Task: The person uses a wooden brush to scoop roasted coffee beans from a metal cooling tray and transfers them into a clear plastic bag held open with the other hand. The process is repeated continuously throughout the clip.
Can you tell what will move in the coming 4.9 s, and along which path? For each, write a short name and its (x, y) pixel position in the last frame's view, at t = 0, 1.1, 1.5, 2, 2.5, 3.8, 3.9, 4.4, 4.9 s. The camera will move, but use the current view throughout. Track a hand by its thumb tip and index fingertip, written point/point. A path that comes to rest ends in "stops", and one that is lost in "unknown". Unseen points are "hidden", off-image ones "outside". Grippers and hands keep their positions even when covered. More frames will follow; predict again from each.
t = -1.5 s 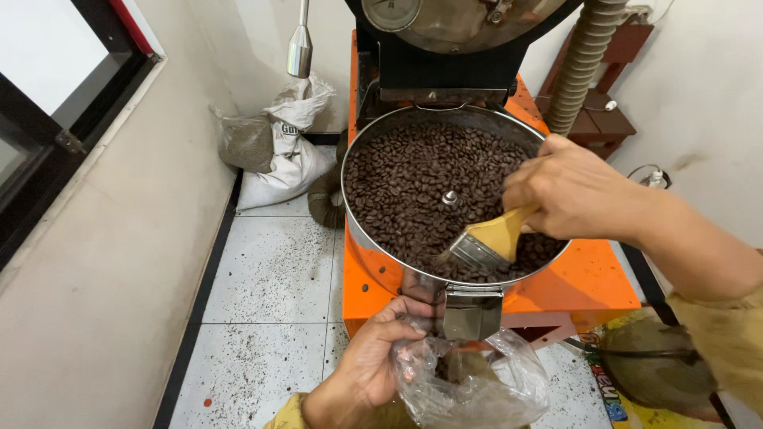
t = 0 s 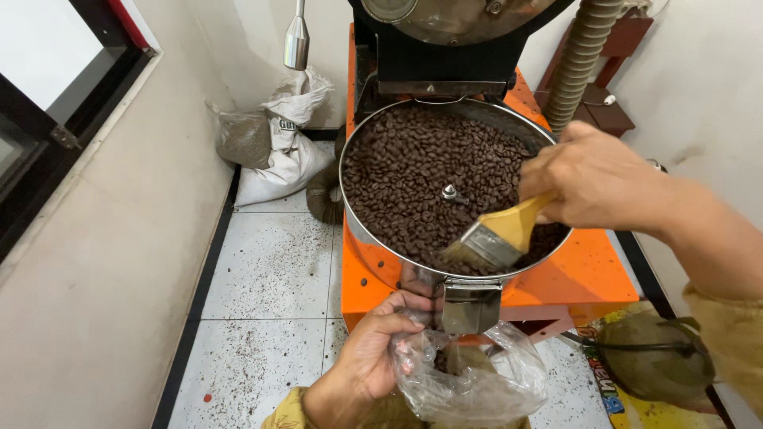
wooden-handled brush: (504, 231) (491, 236) (501, 228) (520, 222) (515, 229) (509, 218) (491, 220) (508, 219) (495, 224)
right hand: (540, 213)/(559, 214) (527, 229)/(529, 220) (547, 216)/(536, 205) (565, 204)/(573, 209) (553, 203)/(561, 219) (553, 187)/(562, 189) (531, 198)/(541, 196) (553, 189)/(566, 191) (537, 208)/(547, 197)

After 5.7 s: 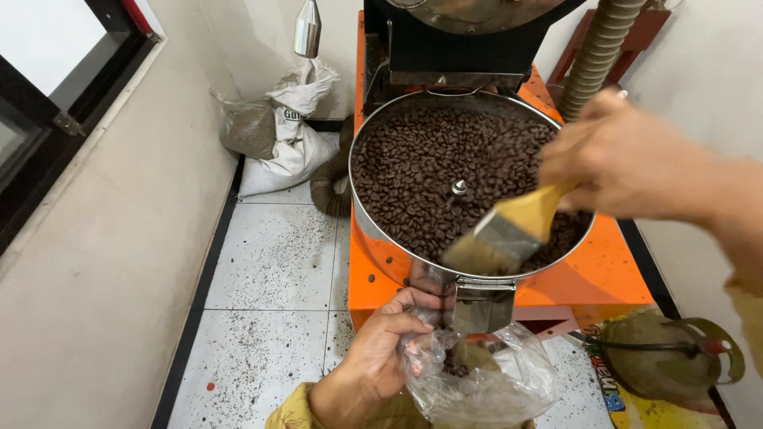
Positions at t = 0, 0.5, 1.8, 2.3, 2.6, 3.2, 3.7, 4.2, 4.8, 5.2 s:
wooden-handled brush: (519, 223) (506, 227) (537, 179) (547, 186) (524, 225) (507, 227) (503, 234) (511, 239) (510, 235) (521, 234)
right hand: (554, 207)/(562, 204) (542, 216)/(547, 215) (600, 146)/(584, 141) (601, 145)/(604, 151) (557, 217)/(555, 210) (548, 222)/(560, 217) (538, 230)/(537, 221) (546, 229)/(548, 223) (556, 223)/(551, 218) (559, 219)/(555, 212)

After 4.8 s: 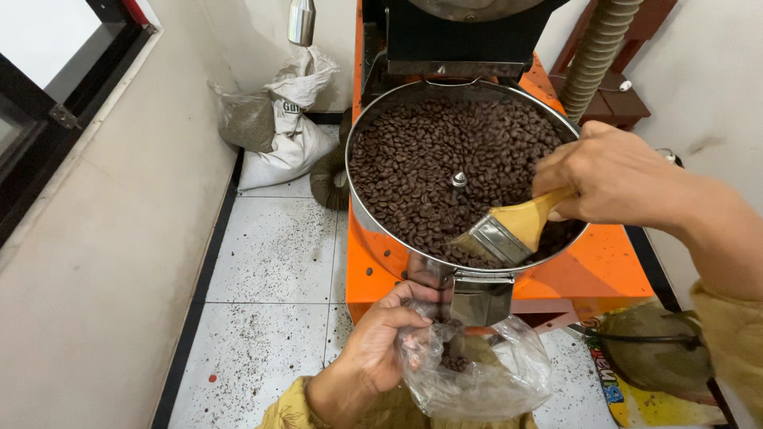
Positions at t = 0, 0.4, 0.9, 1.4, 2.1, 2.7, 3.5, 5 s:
wooden-handled brush: (511, 228) (523, 226) (557, 186) (553, 195) (507, 226) (515, 223) (574, 145) (534, 194)
right hand: (559, 215)/(554, 210) (562, 211)/(558, 204) (608, 163)/(598, 155) (615, 171)/(602, 159) (547, 217)/(549, 212) (563, 199)/(580, 200) (640, 99)/(608, 99) (578, 177)/(579, 161)

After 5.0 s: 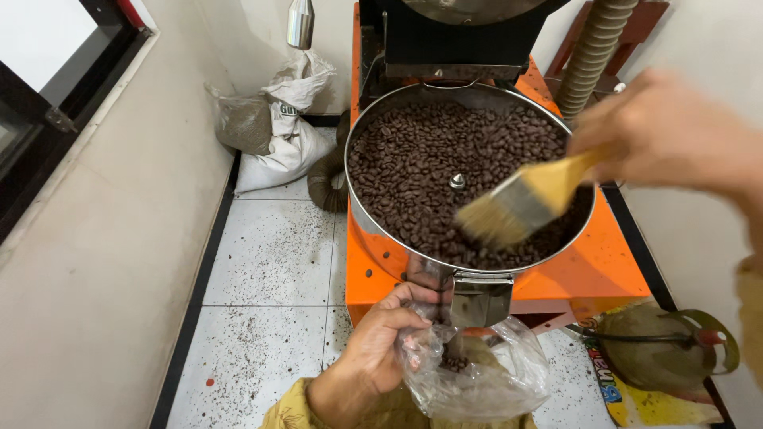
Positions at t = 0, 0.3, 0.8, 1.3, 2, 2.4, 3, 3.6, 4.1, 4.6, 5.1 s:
wooden-handled brush: (533, 197) (543, 200) (559, 173) (547, 195) (519, 220) (533, 95) (522, 175) (508, 216) (519, 219) (504, 226) (502, 228)
right hand: (576, 181)/(577, 165) (573, 178)/(585, 175) (609, 149)/(612, 145) (583, 164)/(586, 166) (569, 192)/(576, 195) (600, 62)/(607, 78) (575, 141)/(588, 160) (540, 204)/(560, 210) (556, 192)/(576, 197) (541, 205)/(556, 205) (540, 217)/(541, 208)

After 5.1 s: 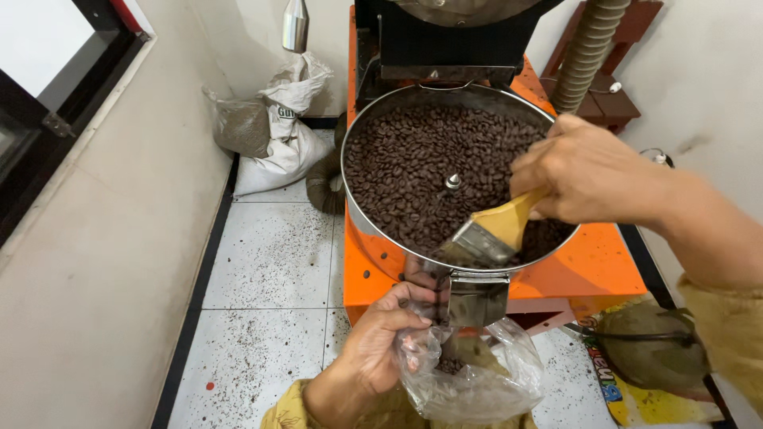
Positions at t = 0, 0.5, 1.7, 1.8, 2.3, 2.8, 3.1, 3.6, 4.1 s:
wooden-handled brush: (497, 229) (493, 228) (536, 202) (526, 215) (528, 218) (547, 184) (505, 210) (498, 226) (506, 225)
right hand: (534, 217)/(535, 208) (538, 205)/(547, 207) (592, 163)/(609, 171) (582, 192)/(588, 187) (571, 197)/(590, 196) (601, 149)/(617, 156) (549, 198)/(538, 188) (540, 218)/(539, 212) (550, 214)/(547, 205)

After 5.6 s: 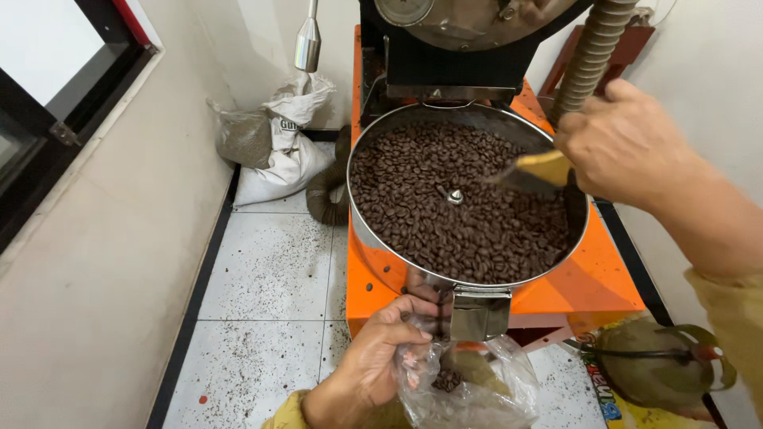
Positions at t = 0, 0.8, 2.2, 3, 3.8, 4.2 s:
wooden-handled brush: (536, 172) (503, 225) (536, 187) (517, 218) (507, 243) (514, 235)
right hand: (581, 146)/(591, 165) (535, 216)/(547, 208) (580, 164)/(595, 182) (553, 202)/(570, 197) (547, 226)/(557, 220) (551, 213)/(575, 210)

